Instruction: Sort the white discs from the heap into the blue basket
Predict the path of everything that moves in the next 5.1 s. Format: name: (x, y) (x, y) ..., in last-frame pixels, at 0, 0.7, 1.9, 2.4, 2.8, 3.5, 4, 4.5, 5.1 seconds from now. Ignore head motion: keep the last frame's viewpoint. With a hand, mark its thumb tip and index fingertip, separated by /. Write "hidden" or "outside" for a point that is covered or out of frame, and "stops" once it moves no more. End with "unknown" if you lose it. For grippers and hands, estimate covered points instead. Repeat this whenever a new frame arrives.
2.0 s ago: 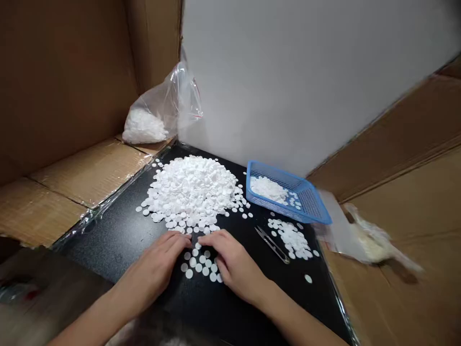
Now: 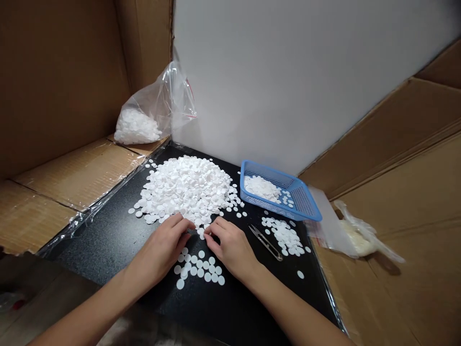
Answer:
white disc: hidden hidden hidden hidden hidden (199, 236) (199, 236) (197, 235) (207, 249)
white disc: hidden hidden (212, 242) (213, 245) (215, 247) (221, 256) (221, 256) (221, 256) hidden
left hand: (187, 232)/(194, 235) (184, 239)/(185, 251) (184, 240)/(189, 247) (185, 239)/(190, 245) (186, 241)/(188, 248) (206, 232)/(199, 229) (197, 232)/(204, 233) (197, 231)/(202, 233) (212, 244)/(213, 245)
right hand: (208, 234)/(205, 239) (206, 232)/(205, 235) (212, 239)/(215, 246) (216, 246)/(210, 251) (217, 247)/(217, 249) (225, 252)/(223, 258) (219, 251)/(224, 252) (227, 241)/(222, 243) (232, 223)/(229, 220)

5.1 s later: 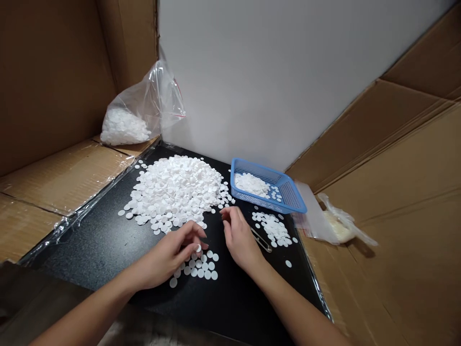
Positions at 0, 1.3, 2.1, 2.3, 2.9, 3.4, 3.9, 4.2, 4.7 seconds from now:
metal thread snips: (259, 239) (247, 228) (258, 223) (254, 224) (229, 234) (224, 239) (217, 246) (216, 248) (241, 224)
white disc: (198, 248) (194, 238) (216, 231) (217, 232) (215, 231) (216, 239) (211, 251) (210, 252) (199, 264)
left hand: (203, 243)/(204, 243) (203, 234)/(193, 237) (223, 228)/(218, 229) (224, 230)/(223, 229) (224, 228)/(218, 231) (225, 236)/(220, 240) (221, 247)/(218, 254) (221, 251)/(219, 257) (203, 258)/(199, 271)
right hand: (223, 221)/(220, 218) (246, 230)/(248, 227) (258, 218)/(251, 217) (264, 220)/(255, 196) (233, 236)/(220, 214) (230, 242)/(215, 225) (226, 251)/(210, 236) (226, 252)/(209, 238) (243, 225)/(239, 222)

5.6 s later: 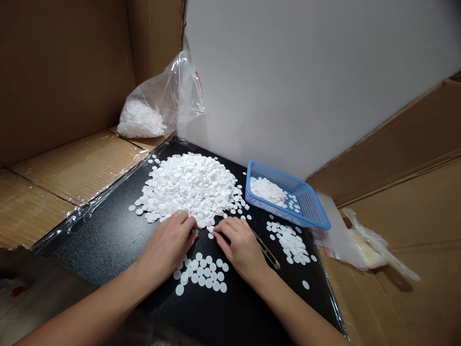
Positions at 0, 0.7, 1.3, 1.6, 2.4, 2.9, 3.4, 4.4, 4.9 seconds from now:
left hand: (192, 232)/(193, 235) (197, 235)/(201, 246) (180, 223)/(193, 225) (193, 234)/(194, 240) (187, 236)/(202, 235) (180, 234)/(198, 229) (185, 248)/(208, 238) (196, 243)/(209, 245) (221, 239)/(216, 237)
right hand: (215, 230)/(214, 235) (217, 242)/(216, 249) (224, 244)/(220, 249) (222, 241)/(219, 244) (219, 233)/(215, 233) (215, 233)/(213, 236) (215, 244)/(223, 251) (220, 252)/(218, 254) (216, 246)/(221, 243)

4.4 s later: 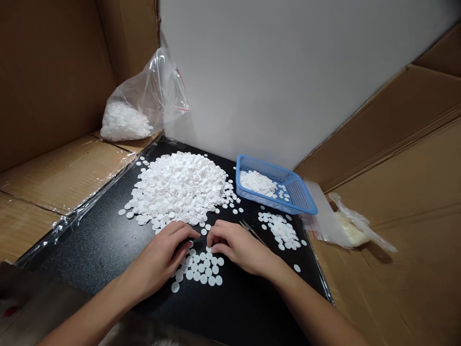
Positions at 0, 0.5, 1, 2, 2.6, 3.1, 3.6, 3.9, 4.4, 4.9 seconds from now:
metal thread snips: (254, 234) hidden hidden (237, 241) (232, 246) (233, 246) (235, 248) (247, 227) (260, 241) (260, 241)
white disc: hidden (207, 240) (207, 238) (219, 242) (227, 248) (228, 248) (226, 251) (210, 256) hidden hidden
left hand: (188, 241)/(201, 242) (210, 235)/(206, 233) (209, 232)/(203, 228) (227, 238)/(222, 241) (239, 245)/(229, 247) (240, 247)/(232, 250) (237, 249)/(231, 251) (213, 247)/(211, 256) (190, 246)/(194, 252) (190, 242)/(200, 244)
right hand: (213, 248)/(211, 251) (206, 242)/(211, 239) (206, 236)/(210, 244) (243, 244)/(229, 223) (239, 249)/(224, 231) (241, 249)/(227, 232) (243, 245)/(229, 230) (248, 231)/(246, 226) (211, 240)/(210, 244) (207, 237)/(206, 237)

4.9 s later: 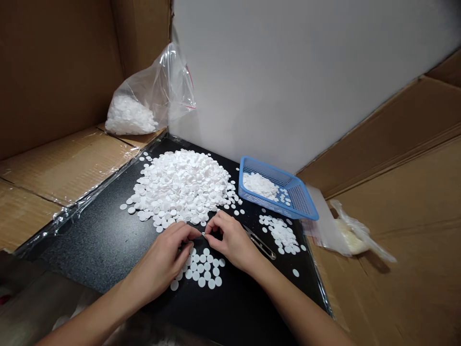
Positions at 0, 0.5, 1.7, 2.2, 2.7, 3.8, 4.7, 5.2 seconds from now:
left hand: (192, 240)/(202, 242) (191, 237)/(200, 232) (185, 245)/(201, 237) (185, 241)/(201, 236) (185, 242)/(200, 235) (192, 222)/(196, 222) (189, 229)/(197, 236) (186, 224)/(192, 233)
right hand: (208, 236)/(207, 236) (205, 232)/(205, 230) (217, 228)/(217, 233) (208, 240)/(208, 242) (215, 222)/(217, 235) (204, 239)/(210, 245) (210, 237)/(216, 241) (203, 240)/(198, 245)

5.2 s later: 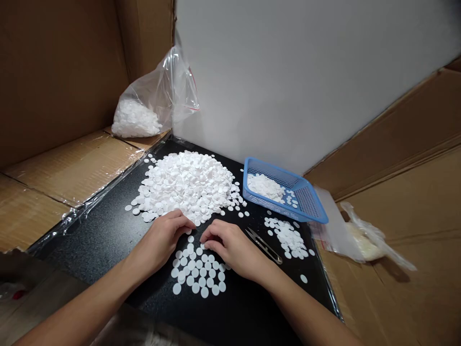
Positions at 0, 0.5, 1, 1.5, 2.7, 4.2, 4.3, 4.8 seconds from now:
white disc: hidden (190, 233) (187, 239) (190, 254) hidden hidden hidden hidden
left hand: (189, 226)/(195, 234) (191, 229)/(192, 224) (187, 235)/(192, 225) (188, 251)/(194, 244) (185, 234)/(189, 239) (170, 248)/(192, 237) (170, 253)/(194, 237) (182, 234)/(192, 238)
right hand: (206, 242)/(201, 247) (189, 231)/(191, 237) (194, 229)/(200, 236) (189, 250)/(198, 253) (199, 225)/(198, 226) (214, 228)/(208, 232) (208, 233)/(204, 234) (202, 241)/(201, 243)

